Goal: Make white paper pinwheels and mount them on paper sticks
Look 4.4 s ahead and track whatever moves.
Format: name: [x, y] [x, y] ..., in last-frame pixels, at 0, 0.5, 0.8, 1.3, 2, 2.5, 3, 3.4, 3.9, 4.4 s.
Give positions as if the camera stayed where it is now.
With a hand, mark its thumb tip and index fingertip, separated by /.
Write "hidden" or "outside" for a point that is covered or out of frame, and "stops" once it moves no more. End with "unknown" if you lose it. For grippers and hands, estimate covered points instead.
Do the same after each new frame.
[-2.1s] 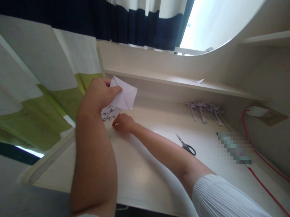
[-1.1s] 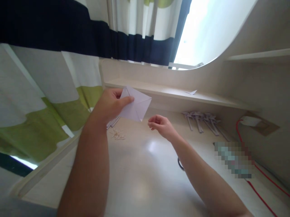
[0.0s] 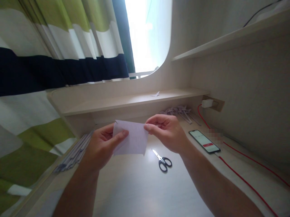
white paper square with diagonal cuts (pinwheel): [131, 138] [135, 147] [134, 146] [133, 157] [133, 164] [129, 169] [127, 171] [126, 171] [128, 169] [127, 165]
left hand: [131, 131]/[129, 131] [137, 137]/[136, 138] [136, 136]/[136, 138] [139, 140]/[140, 138] [138, 139]/[140, 142] [138, 140]/[139, 142] [136, 139]/[136, 141] [136, 139]/[136, 140] [134, 139]/[132, 140] [138, 146]/[132, 140]
right hand: [143, 125]/[143, 128] [138, 136]/[138, 139] [139, 134]/[141, 133] [143, 141]/[141, 140] [144, 137]/[143, 137] [139, 141]/[140, 140] [138, 142]/[137, 141] stops

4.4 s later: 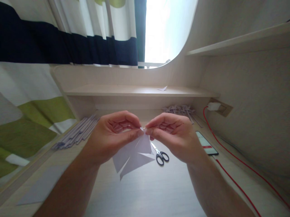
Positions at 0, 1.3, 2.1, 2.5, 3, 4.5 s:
white paper square with diagonal cuts (pinwheel): [134, 153] [132, 148] [138, 131] [139, 138] [137, 138] [138, 148]
small wooden toothpick pin: [144, 128] [144, 124] [151, 114] [145, 123] [144, 125] [143, 127]
left hand: [147, 136]/[141, 128] [141, 129]/[142, 121] [132, 116]/[131, 115] [139, 125]/[144, 120] [138, 124]/[146, 123] [136, 126]/[139, 128]
right hand: [145, 130]/[145, 130] [146, 128]/[148, 125] [151, 115]/[154, 115] [144, 128]/[147, 125] [144, 127]/[146, 126] [142, 131]/[145, 127]

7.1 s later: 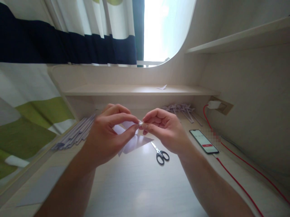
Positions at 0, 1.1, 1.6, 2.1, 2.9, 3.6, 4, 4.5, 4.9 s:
white paper square with diagonal cuts (pinwheel): [133, 139] [133, 126] [133, 129] [137, 126] [139, 125] stops
left hand: [139, 125]/[140, 122] [127, 113]/[129, 105] [130, 117]/[131, 114] [131, 118]/[134, 119] [136, 122]/[141, 119] [136, 124]/[142, 120] stops
right hand: [139, 130]/[143, 122] [141, 129]/[140, 127] [143, 128]/[140, 127] [144, 124]/[144, 123] stops

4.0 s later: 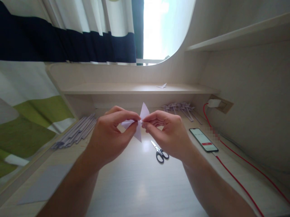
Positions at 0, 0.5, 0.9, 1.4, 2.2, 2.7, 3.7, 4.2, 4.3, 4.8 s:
right hand: [145, 125]/[141, 123] [144, 124]/[141, 123] [144, 124]/[141, 124] [143, 124]/[140, 123] [145, 123]/[141, 123] [145, 123]/[142, 123] [146, 126]/[144, 127] [145, 127]/[144, 128] [145, 127]/[144, 128] [144, 127]/[139, 122]

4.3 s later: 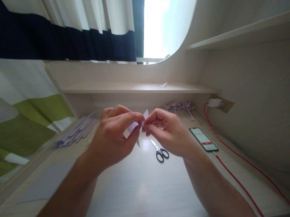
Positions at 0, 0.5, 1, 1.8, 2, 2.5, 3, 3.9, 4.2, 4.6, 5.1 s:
white paper square with diagonal cuts (pinwheel): [139, 126] [137, 127] [137, 127] [137, 122] [138, 120] [140, 118] [140, 117] [140, 117] [141, 117] [142, 117] [144, 114]
left hand: [139, 124]/[145, 122] [139, 123]/[143, 123] [140, 123]/[143, 124] [139, 122]/[143, 123] [139, 123]/[144, 123] [132, 115]/[134, 114] [127, 114]/[131, 109] [137, 121]/[140, 121] stops
right hand: [146, 126]/[145, 127] [144, 127]/[139, 122] [144, 127]/[141, 125] [143, 128]/[141, 126] [144, 127]/[142, 126] [144, 125]/[144, 125] [147, 123]/[145, 123] [146, 124]/[144, 124] [147, 124]/[145, 125] [149, 122]/[146, 124] [151, 121]/[148, 122]

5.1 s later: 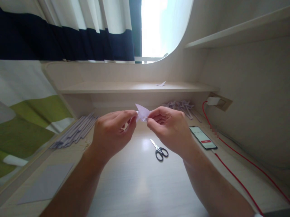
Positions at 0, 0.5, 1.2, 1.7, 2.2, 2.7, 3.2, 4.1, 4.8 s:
white paper square with diagonal cuts (pinwheel): [142, 113] [144, 112] [145, 110] [145, 110] stops
left hand: [134, 119]/[137, 119] [137, 120]/[141, 119] [140, 121]/[142, 117] [139, 122]/[143, 117] [140, 122]/[143, 117] [138, 121]/[143, 118] [140, 122]/[145, 118] stops

